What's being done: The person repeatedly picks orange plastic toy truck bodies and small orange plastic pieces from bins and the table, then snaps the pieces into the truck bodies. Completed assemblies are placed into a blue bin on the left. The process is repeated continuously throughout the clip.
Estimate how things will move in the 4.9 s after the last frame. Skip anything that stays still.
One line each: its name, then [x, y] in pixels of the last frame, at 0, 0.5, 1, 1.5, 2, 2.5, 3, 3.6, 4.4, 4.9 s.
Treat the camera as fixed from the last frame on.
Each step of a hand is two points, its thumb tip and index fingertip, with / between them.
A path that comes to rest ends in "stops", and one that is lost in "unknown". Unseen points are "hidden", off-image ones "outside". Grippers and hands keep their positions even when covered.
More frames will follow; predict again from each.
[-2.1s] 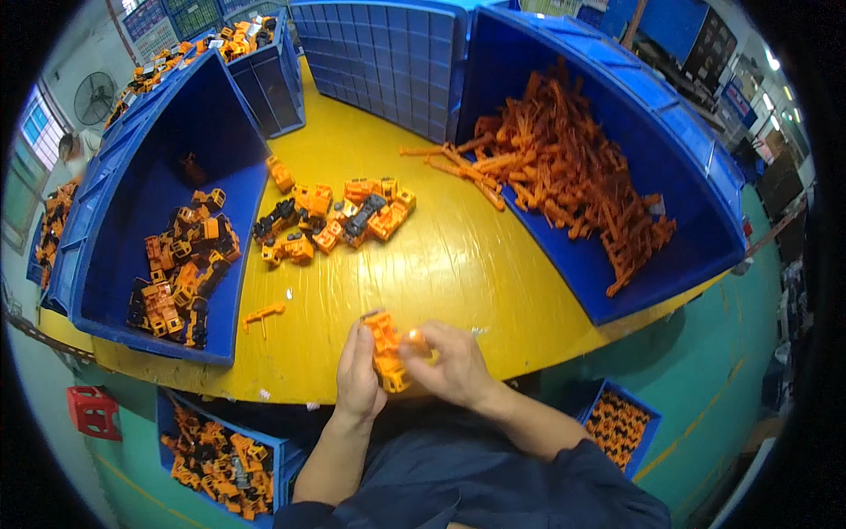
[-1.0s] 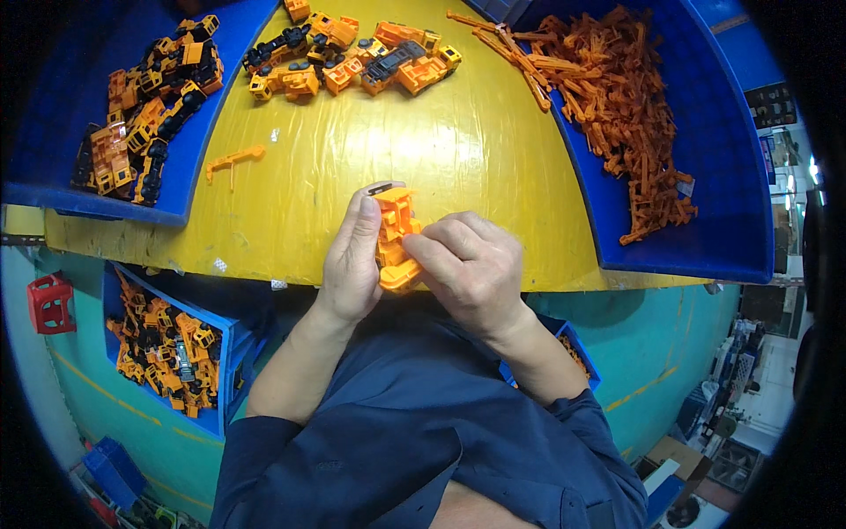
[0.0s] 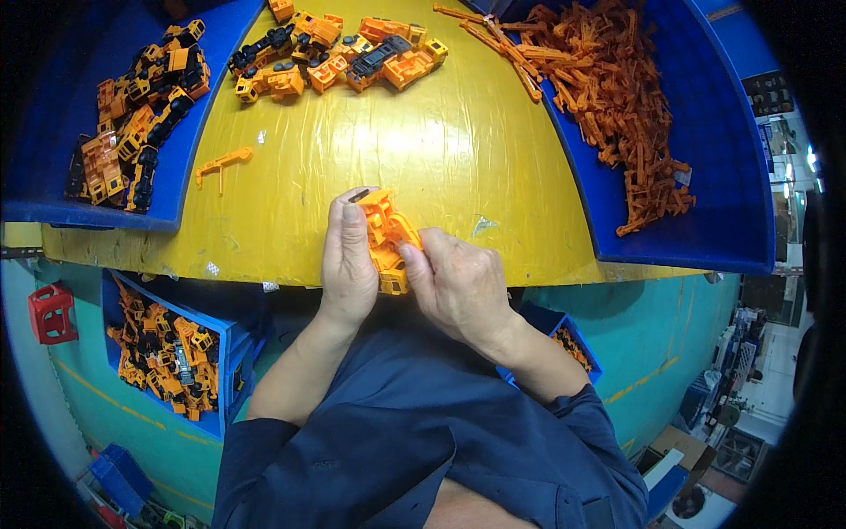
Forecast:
orange toy truck: [415, 65] [415, 65] [415, 65] [415, 65] [415, 65] [415, 65] [420, 63] [385, 242] stops
orange plastic crane arm: [404, 231] [391, 241] hidden hidden hidden hidden hidden hidden hidden hidden
orange plastic crane arm: hidden hidden [609, 160] [573, 167] [456, 255] [462, 231] [477, 262] [435, 240] [406, 253] [410, 223]
left hand: [347, 206]/[375, 193] [359, 215]/[373, 202] [124, 312]/[102, 307] [291, 276]/[282, 247] [438, 258]/[444, 243] [429, 235]/[423, 224] [403, 95]/[404, 64] [344, 184]/[387, 174] [348, 204]/[381, 187] [338, 201]/[373, 185]
right hand: [403, 250]/[423, 253] [384, 259]/[408, 265] [600, 159]/[609, 163] [573, 188]/[578, 180] [443, 269]/[440, 249] [447, 232]/[441, 233] [466, 259]/[458, 252] [426, 253]/[431, 230] [412, 263]/[425, 252] [406, 253]/[420, 243]

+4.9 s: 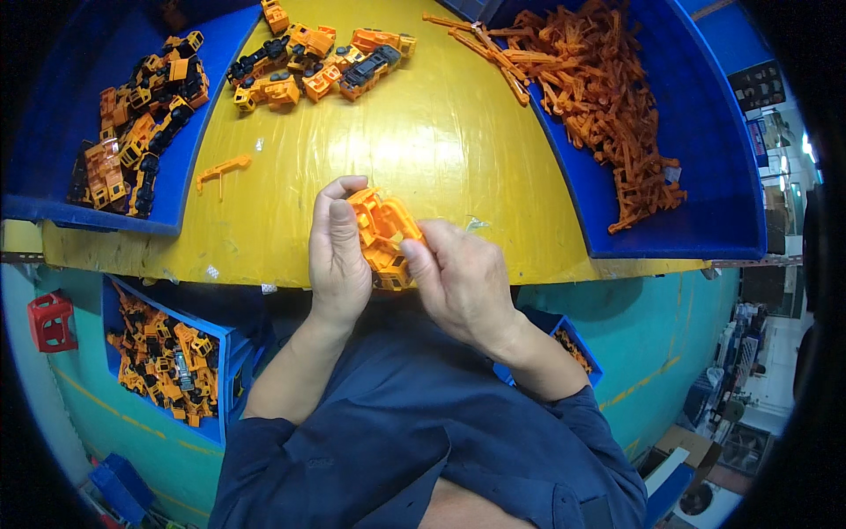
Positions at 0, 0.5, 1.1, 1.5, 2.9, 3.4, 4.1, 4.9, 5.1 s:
orange toy truck: [379, 241] [381, 251] [135, 301] hidden hidden hidden hidden hidden hidden
orange toy truck: [382, 41] [382, 41] [382, 41] [382, 41] [382, 41] [382, 41] [382, 41] [389, 107] [391, 105]
orange toy truck with dark chassis: [370, 70] [370, 70] [370, 70] [370, 70] [370, 70] [370, 70] [370, 70] [362, 135] [371, 136]
orange plastic crane arm: [402, 222] [392, 246] hidden hidden hidden hidden hidden hidden hidden
orange plastic crane arm: hidden hidden hidden [595, 135] [427, 226] [420, 222] [465, 234] stops
left hand: [332, 202]/[366, 188] [359, 215]/[379, 211] [155, 287]/[124, 278] [230, 266]/[211, 241] [416, 228]/[417, 218] [411, 217]/[409, 211] [402, 163]/[396, 142] [373, 102]/[374, 83] [377, 109]/[384, 84]
right hand: [398, 251]/[412, 241] [391, 265]/[416, 273] [562, 203]/[564, 194] [582, 149]/[594, 133] [431, 247]/[424, 229] [417, 243]/[416, 223] [444, 241]/[444, 233] stops

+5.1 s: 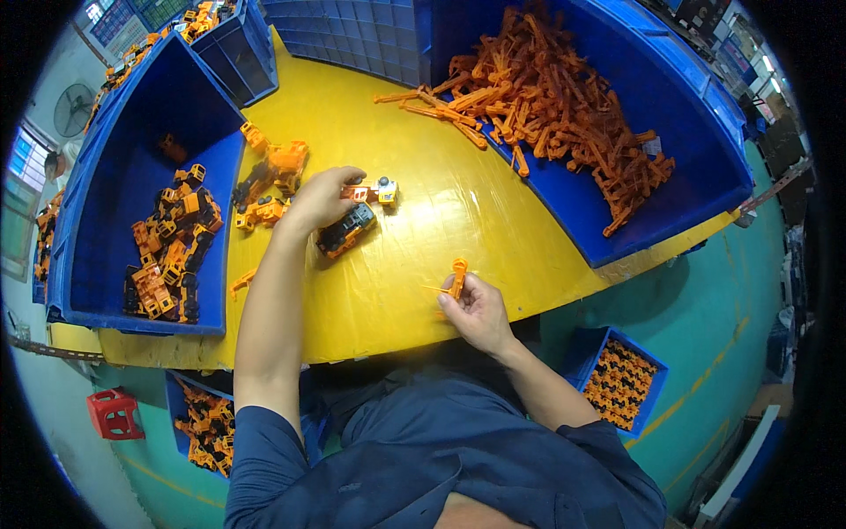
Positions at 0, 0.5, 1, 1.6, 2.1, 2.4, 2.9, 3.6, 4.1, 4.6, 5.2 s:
orange toy truck: [368, 193] [372, 253] [385, 308] [388, 318] [387, 313] [387, 311] [383, 314] [386, 320] [381, 338] [192, 412] hidden
orange plastic crane arm: [456, 282] [473, 280] [411, 292] [388, 344] [395, 328] [404, 304] [394, 308] [396, 315] [389, 323] hidden hidden
orange plastic crane arm: [520, 159] [520, 159] [520, 159] [520, 159] [520, 159] [520, 159] [520, 159] [520, 159] [520, 159] [518, 159] [429, 338]
left hand: [357, 199]/[357, 175] [310, 231]/[350, 223] [343, 270]/[367, 264] [353, 284]/[385, 277] [355, 294]/[378, 276] [347, 290]/[371, 275] [344, 290]/[372, 279] [357, 294]/[380, 288] [370, 314]/[368, 291] [193, 396]/[168, 392] [423, 324]/[419, 305]
right hand: [442, 299]/[443, 293] [453, 288]/[452, 284] [403, 303]/[402, 292] [407, 336]/[397, 324] [410, 333]/[412, 319] [403, 324]/[427, 319] [401, 322]/[426, 324] [396, 328]/[417, 330] [399, 325]/[413, 323] [524, 175]/[523, 158] [438, 314]/[426, 309]

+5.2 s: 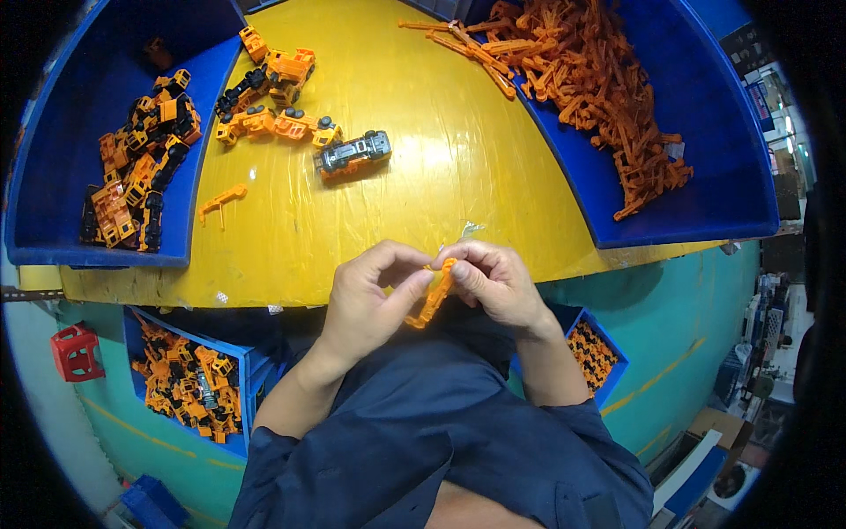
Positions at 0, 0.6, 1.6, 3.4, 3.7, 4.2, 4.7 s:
orange toy truck with dark chassis: [353, 156] [353, 156] [363, 252] [371, 262] [375, 271] [233, 320] hidden
orange plastic crane arm: [434, 294] [460, 268] [439, 252] [382, 249] [380, 260] [260, 324] hidden
left hand: [427, 275]/[425, 253] [396, 223]/[382, 198] [327, 212]/[366, 202] [324, 230]/[361, 213] [347, 234]/[372, 230] [223, 306]/[205, 280] [243, 310]/[218, 285]
right hand: [447, 267]/[431, 258] [447, 262]/[440, 254] [416, 277]/[407, 258] [391, 270]/[409, 266] [386, 276]/[409, 279] [448, 211]/[451, 207] [501, 88]/[505, 85]

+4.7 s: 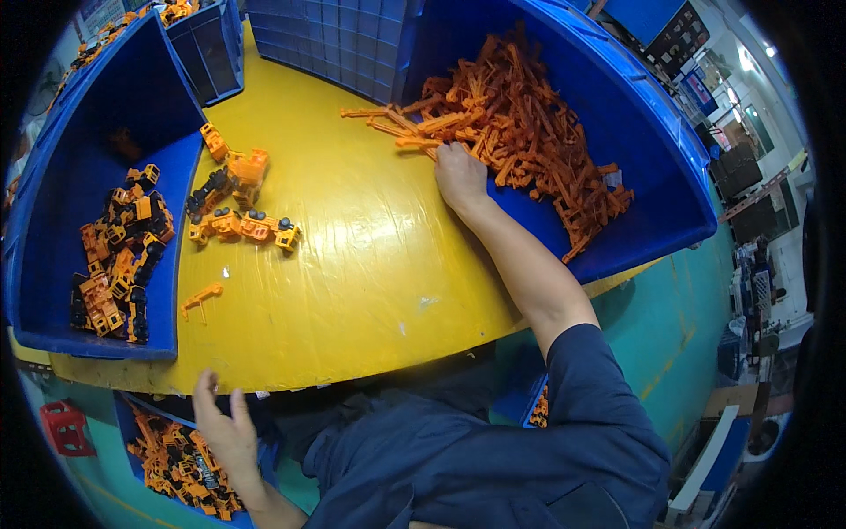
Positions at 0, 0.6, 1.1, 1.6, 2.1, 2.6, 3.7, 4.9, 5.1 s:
orange toy truck: [268, 230] [268, 230] [268, 230] [268, 230] [292, 258] [338, 335] [344, 336] [141, 428] hidden
orange plastic crane arm: [420, 143] [385, 276] [375, 331] [419, 334] [413, 348] [361, 327] [352, 323] hidden hidden
orange plastic crane arm: hidden [399, 196] [399, 196] [399, 196] [399, 196] [399, 196] [399, 196] [396, 189] [358, 239]
left hand: [233, 396]/[207, 374] [359, 349]/[350, 327] [367, 342]/[369, 334] [309, 280]/[299, 254] [282, 274]/[270, 244] [273, 290]/[323, 294] [296, 310]/[317, 289] [139, 418]/[117, 414] [227, 388]/[219, 377]
right hand: [441, 162]/[444, 157] [393, 283]/[387, 286] [399, 331]/[378, 321] [408, 335]/[401, 337] [401, 356]/[395, 348] [355, 337]/[350, 323] [356, 340]/[378, 342] [401, 194]/[414, 184] [368, 235]/[367, 243]

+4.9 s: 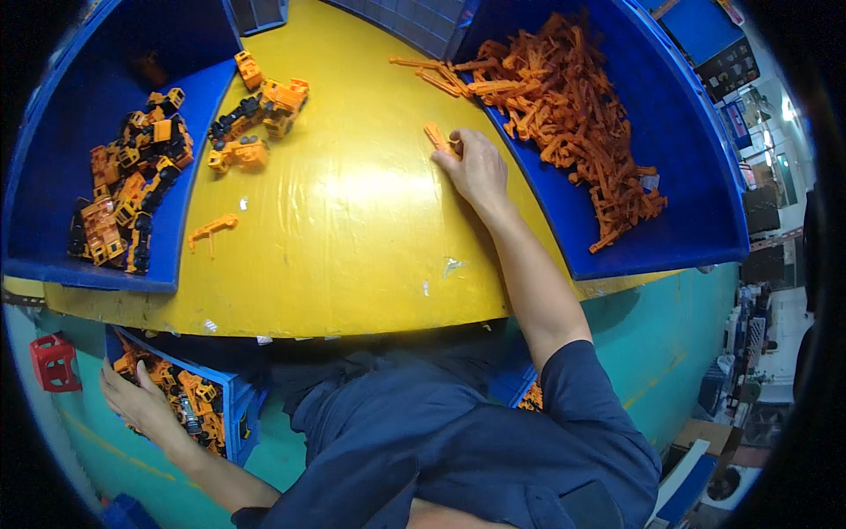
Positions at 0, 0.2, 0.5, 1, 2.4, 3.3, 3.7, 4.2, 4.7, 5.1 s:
orange toy truck: [238, 156] [238, 156] [238, 156] [238, 156] [341, 286] [344, 286] [350, 298] [341, 286] hidden hidden
orange plastic crane arm: [440, 143] [396, 186] [348, 299] [363, 285] [361, 287] [349, 279] [355, 286] [357, 286] hidden hidden
orange plastic crane arm: hidden hidden hidden hidden hidden hidden hidden hidden [549, 151] [535, 181]
left hand: [128, 356]/[105, 351] [227, 330]/[220, 317] [349, 281]/[356, 269] [356, 295]/[349, 302] [300, 249]/[343, 233] [300, 258]/[328, 233] [316, 267]/[341, 256] [342, 277]/[340, 251] [143, 384]/[119, 371] [240, 338]/[217, 315]
right hand: [442, 150]/[456, 142] [405, 184]/[401, 193] [375, 298]/[364, 288] [374, 287]/[372, 284] [367, 293]/[364, 270] [358, 295]/[378, 294] [358, 299]/[384, 302] [353, 301]/[376, 304] [536, 154]/[552, 152] [536, 174]/[540, 163]

